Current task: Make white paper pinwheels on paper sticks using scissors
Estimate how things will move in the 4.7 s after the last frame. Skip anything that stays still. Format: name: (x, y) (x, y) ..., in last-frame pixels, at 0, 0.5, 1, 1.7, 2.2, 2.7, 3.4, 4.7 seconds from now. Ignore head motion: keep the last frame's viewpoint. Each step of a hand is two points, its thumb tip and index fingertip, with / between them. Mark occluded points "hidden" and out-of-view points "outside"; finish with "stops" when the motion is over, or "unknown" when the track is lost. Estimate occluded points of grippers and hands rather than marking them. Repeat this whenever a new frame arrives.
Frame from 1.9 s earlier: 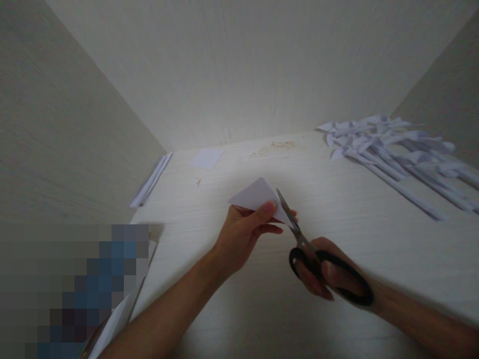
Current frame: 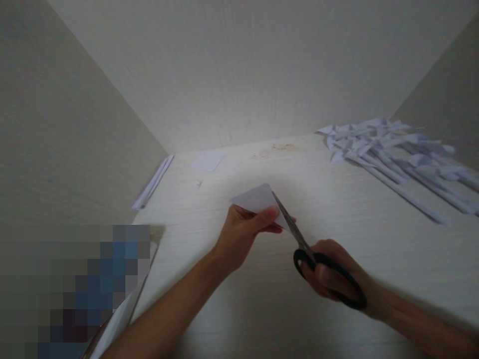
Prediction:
white paper square: (261, 199) (261, 200) (237, 185) (241, 186) (243, 188) (251, 193) stops
left hand: (282, 208)/(285, 216) (280, 209)/(282, 215) (247, 184)/(251, 188) (251, 188)/(255, 190) (255, 190)/(259, 194) (267, 197)/(272, 205) (265, 197)/(269, 201) (267, 200)/(271, 207)
right hand: (317, 273)/(329, 291) (311, 271)/(330, 298) (330, 292)/(337, 320) (322, 285)/(331, 312) (322, 283)/(332, 314) (319, 276)/(324, 309) (324, 273)/(332, 310) (314, 278)/(328, 305)

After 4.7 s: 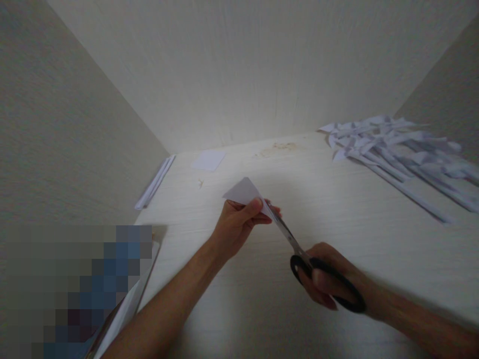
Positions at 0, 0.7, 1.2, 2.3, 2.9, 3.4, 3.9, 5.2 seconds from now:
white paper square: (246, 192) (251, 198) (250, 198) (260, 207) (259, 206) (259, 205) (252, 199) (245, 220)
left hand: (267, 199)/(270, 206) (269, 206)/(274, 212) (267, 207)/(272, 211) (279, 220)/(282, 224) (278, 218)/(279, 223) (277, 218)/(279, 222) (266, 206)/(269, 209) (254, 233)/(263, 218)
right hand: (313, 277)/(328, 304) (317, 277)/(329, 295) (309, 276)/(328, 294) (310, 281)/(329, 293) (305, 276)/(329, 293) (299, 275)/(328, 289) (298, 266)/(316, 296) unknown

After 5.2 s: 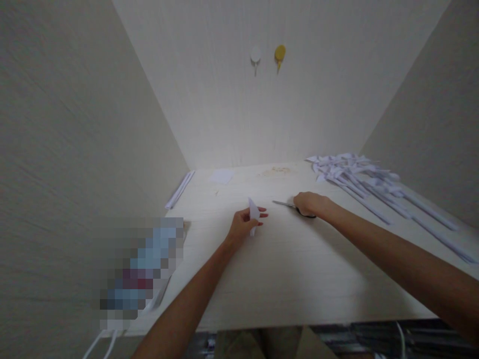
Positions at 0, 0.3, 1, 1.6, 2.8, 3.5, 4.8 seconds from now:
white paper square: (254, 213) (257, 217) (275, 227) (275, 224) (276, 213) (271, 212) (279, 209)
black-handled scissors: hidden (292, 207) (297, 198) stops
left hand: (260, 222)/(266, 213) (265, 222)/(260, 223) (273, 221)/(268, 224) (267, 213)/(266, 218) (268, 212)/(265, 213) (260, 209)/(254, 210) (277, 218)/(280, 215)

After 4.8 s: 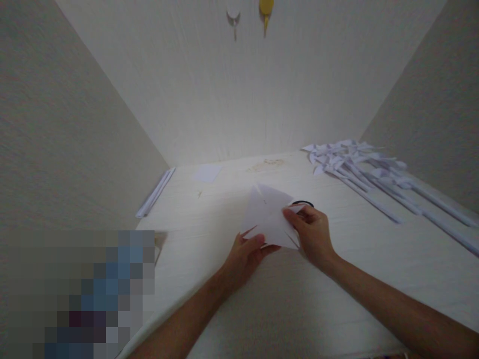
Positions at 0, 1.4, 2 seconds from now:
white paper square: (269, 218) (247, 217) (240, 213)
left hand: (266, 235)/(271, 227) (259, 227)/(255, 239) (255, 222)/(249, 226)
right hand: (284, 211)/(285, 212) (267, 240)/(271, 238) (282, 215)/(289, 218)

